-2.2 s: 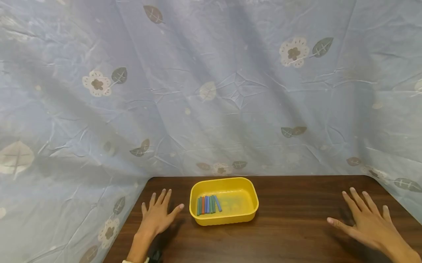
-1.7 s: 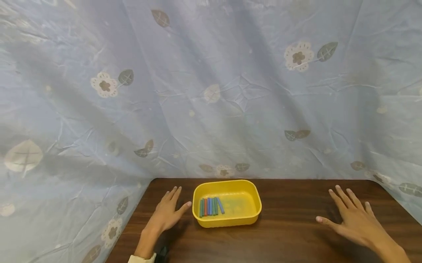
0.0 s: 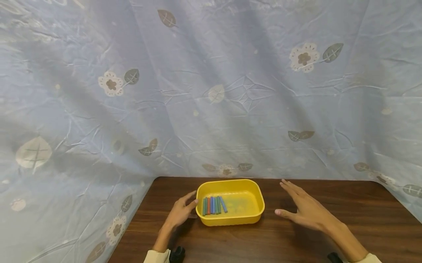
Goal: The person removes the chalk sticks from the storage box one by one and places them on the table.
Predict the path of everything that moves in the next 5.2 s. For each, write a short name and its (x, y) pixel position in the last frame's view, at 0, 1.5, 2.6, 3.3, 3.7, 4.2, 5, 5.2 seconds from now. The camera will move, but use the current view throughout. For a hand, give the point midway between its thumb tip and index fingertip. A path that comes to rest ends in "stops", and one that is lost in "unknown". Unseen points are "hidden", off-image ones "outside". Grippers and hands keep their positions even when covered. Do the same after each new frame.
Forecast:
right hand: (277, 196) (257, 188) (239, 188) (231, 190) (228, 193) (226, 197) (222, 201) (222, 202)

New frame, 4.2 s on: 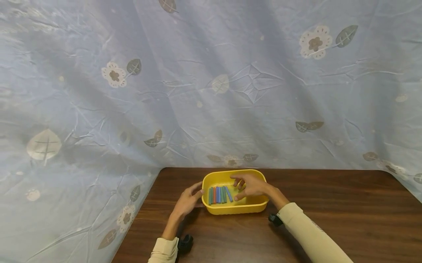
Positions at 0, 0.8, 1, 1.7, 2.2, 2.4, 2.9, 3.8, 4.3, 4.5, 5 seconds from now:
blue chalk stick: (229, 194) (229, 194) (228, 193) (230, 193) (238, 188) (241, 186) (252, 188) (271, 205) (274, 219) (274, 221) (273, 223)
right hand: (231, 187) (227, 192) (228, 193) (229, 192) (236, 187) (239, 185) (250, 186) (269, 203) (272, 218) (272, 219) (271, 222)

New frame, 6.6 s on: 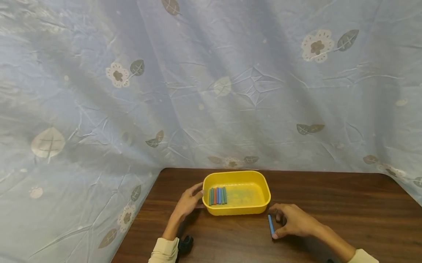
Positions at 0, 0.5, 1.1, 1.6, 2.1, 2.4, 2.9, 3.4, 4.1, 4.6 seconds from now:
right hand: (269, 222) (264, 220) (257, 215) (249, 201) (243, 192) (242, 191) (238, 191) (232, 192) (227, 195) (225, 195)

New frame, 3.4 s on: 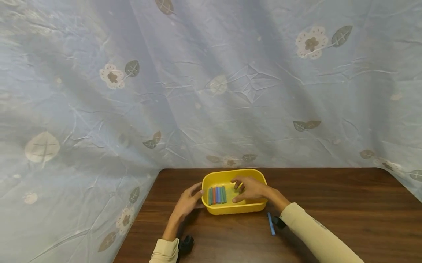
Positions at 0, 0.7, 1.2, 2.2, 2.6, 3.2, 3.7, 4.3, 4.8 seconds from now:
green chalk stick: (224, 194) (224, 194) (224, 195) (230, 189) (238, 187) (251, 188) (263, 192) (275, 200) (276, 210)
right hand: (231, 191) (226, 194) (224, 194) (229, 189) (237, 186) (250, 188) (263, 192) (274, 199) (275, 209)

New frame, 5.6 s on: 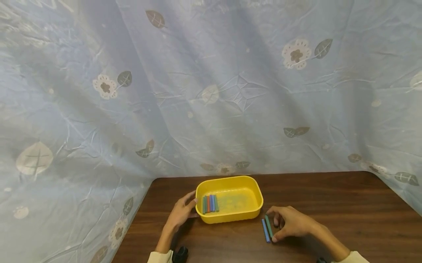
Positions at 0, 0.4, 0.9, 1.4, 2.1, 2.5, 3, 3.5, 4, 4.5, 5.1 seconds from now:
right hand: (268, 225) (268, 227) (268, 229) (267, 229) (269, 224) (267, 217) (259, 206) (249, 198) (240, 195) (235, 193) (229, 194)

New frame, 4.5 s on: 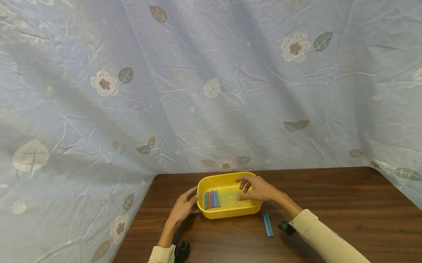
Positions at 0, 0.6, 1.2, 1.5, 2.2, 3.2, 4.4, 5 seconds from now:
green chalk stick: (218, 199) (218, 199) (218, 199) (218, 199) (218, 199) (226, 197) (235, 195) (238, 195)
right hand: (236, 189) (230, 190) (221, 194) (219, 195) (216, 198) (224, 197) (232, 194) (236, 194)

